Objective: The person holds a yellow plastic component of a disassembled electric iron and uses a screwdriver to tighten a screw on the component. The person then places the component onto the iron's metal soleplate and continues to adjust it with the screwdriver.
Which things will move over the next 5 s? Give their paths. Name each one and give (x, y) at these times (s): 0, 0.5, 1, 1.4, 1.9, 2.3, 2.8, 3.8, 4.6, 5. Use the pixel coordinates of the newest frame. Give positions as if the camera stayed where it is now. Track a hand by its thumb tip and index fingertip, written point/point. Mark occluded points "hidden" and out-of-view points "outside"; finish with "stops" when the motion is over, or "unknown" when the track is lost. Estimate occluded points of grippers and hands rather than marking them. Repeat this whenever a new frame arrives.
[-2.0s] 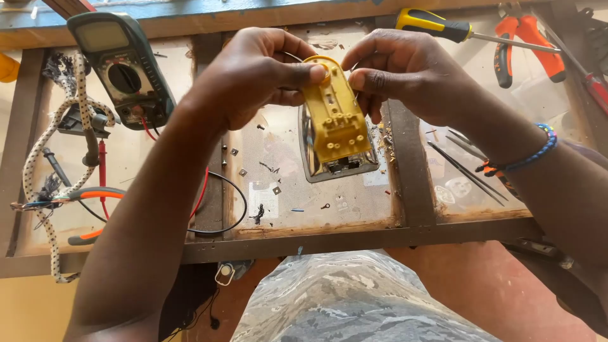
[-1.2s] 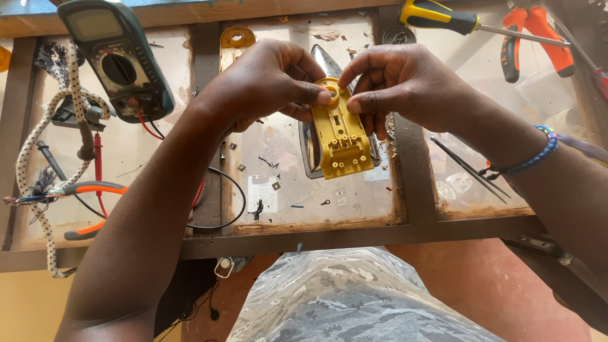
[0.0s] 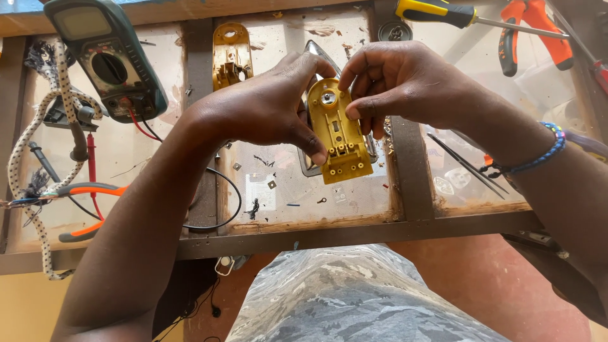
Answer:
left hand: (320, 162)/(331, 82) (319, 163)/(336, 90) (322, 162)/(339, 86) (323, 160)/(342, 86) (322, 163)/(343, 86) (320, 167)/(342, 86) (320, 168)/(343, 89) (329, 130)/(349, 105) (337, 192)/(337, 73) (338, 171)/(334, 77)
right hand: (351, 112)/(342, 91) (362, 132)/(344, 95) (366, 138)/(348, 92) (364, 136)/(352, 94) (365, 138)/(351, 96) (365, 139)/(353, 99) (363, 141)/(354, 104) (369, 142)/(347, 105) (359, 135)/(345, 104) (352, 138)/(346, 106)

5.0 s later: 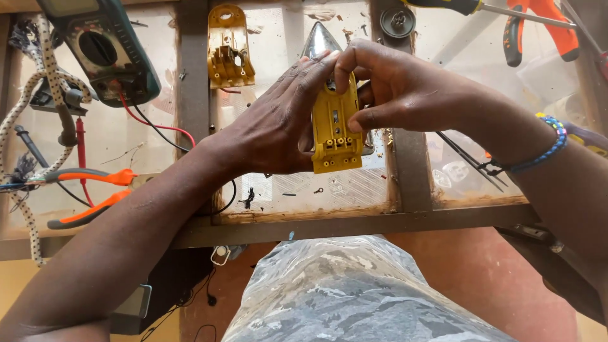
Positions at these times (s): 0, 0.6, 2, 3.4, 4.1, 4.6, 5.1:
left hand: (336, 159)/(334, 60) (330, 150)/(333, 56) (316, 176)/(334, 43) (328, 170)/(333, 46) (317, 158)/(335, 71) (319, 160)/(340, 83) (322, 161)/(339, 99)

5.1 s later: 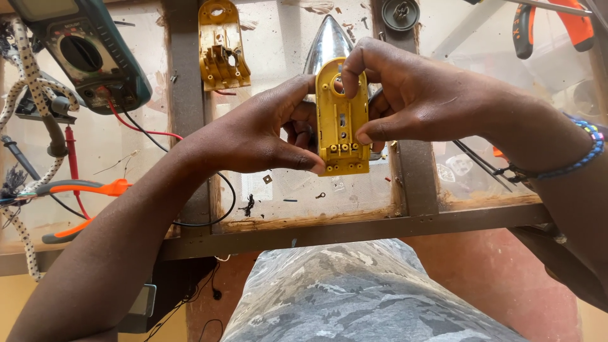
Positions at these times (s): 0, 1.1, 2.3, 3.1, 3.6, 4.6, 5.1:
left hand: (325, 170)/(341, 103) (322, 162)/(336, 103) (328, 166)/(340, 107) (327, 167)/(339, 106) (327, 166)/(338, 112) (330, 167)/(335, 114) (326, 165)/(337, 107)
right hand: (360, 135)/(352, 94) (370, 149)/(346, 106) (375, 147)/(350, 115) (373, 140)/(357, 110) (370, 140)/(359, 107) (371, 140)/(365, 105) (368, 143)/(362, 110)

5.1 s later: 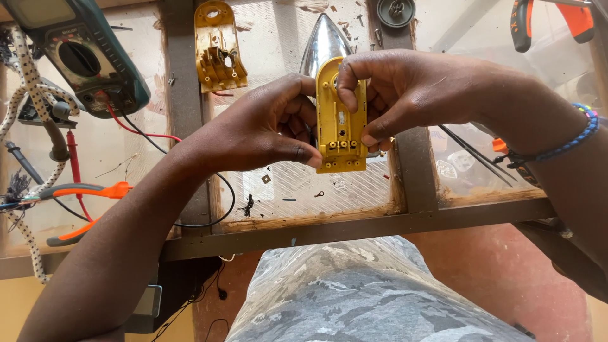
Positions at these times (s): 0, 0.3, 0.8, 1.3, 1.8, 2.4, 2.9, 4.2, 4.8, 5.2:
left hand: (321, 165)/(331, 106) (325, 158)/(334, 105) (324, 156)/(328, 89) (322, 150)/(329, 93) (313, 146)/(328, 105) (329, 137)/(335, 95) (323, 135)/(325, 78) stops

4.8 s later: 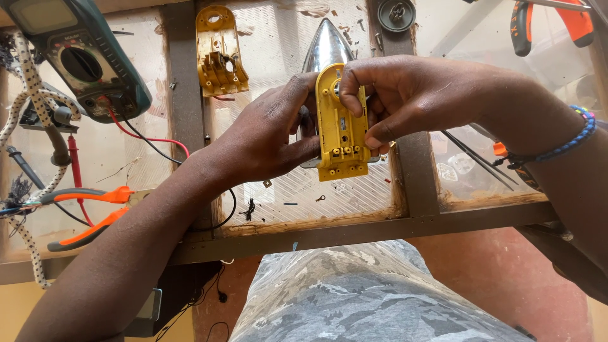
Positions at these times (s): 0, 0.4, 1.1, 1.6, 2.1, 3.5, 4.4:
left hand: (328, 142)/(326, 83) (326, 143)/(327, 86) (335, 147)/(343, 89) (337, 141)/(338, 76) (320, 136)/(333, 70) (323, 171)/(341, 82) (318, 171)/(339, 94)

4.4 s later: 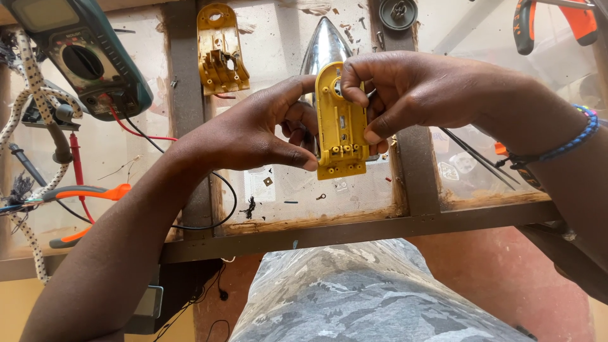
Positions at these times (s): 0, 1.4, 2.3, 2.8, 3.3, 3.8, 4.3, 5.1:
left hand: (318, 168)/(339, 92) (320, 164)/(330, 60) (332, 173)/(333, 63) (336, 175)/(329, 70) (338, 176)/(329, 70) (335, 176)/(327, 69) (325, 162)/(322, 72) (324, 158)/(325, 70)
right hand: (367, 139)/(363, 102) (364, 142)/(352, 115) (367, 138)/(351, 109) (358, 138)/(349, 104) (352, 97)/(352, 83) (363, 138)/(344, 85) (363, 137)/(342, 73) (359, 135)/(343, 83)

